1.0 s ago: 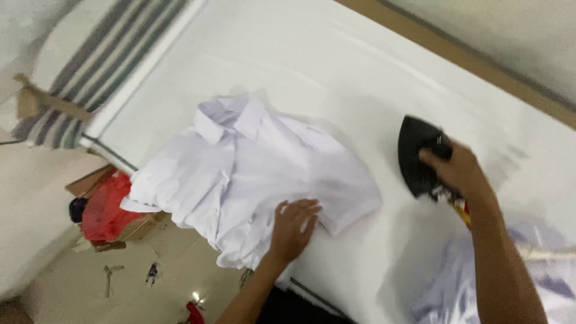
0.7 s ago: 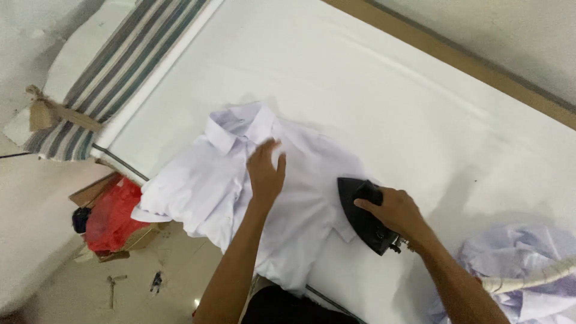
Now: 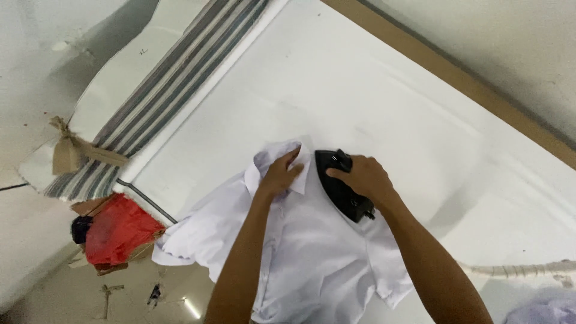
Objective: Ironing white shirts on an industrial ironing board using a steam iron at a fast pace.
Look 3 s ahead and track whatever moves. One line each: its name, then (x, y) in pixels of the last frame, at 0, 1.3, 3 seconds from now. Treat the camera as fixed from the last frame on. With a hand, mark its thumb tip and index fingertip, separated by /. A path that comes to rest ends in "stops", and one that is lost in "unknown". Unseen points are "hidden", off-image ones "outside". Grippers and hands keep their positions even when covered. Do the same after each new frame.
black steam iron: (342, 185) (456, 295) outside
white collared shirt: (288, 238) (302, 242) outside
left hand: (303, 163)/(299, 148) (268, 179)/(263, 168) outside
right hand: (325, 171)/(344, 176) (417, 259)/(428, 269) outside

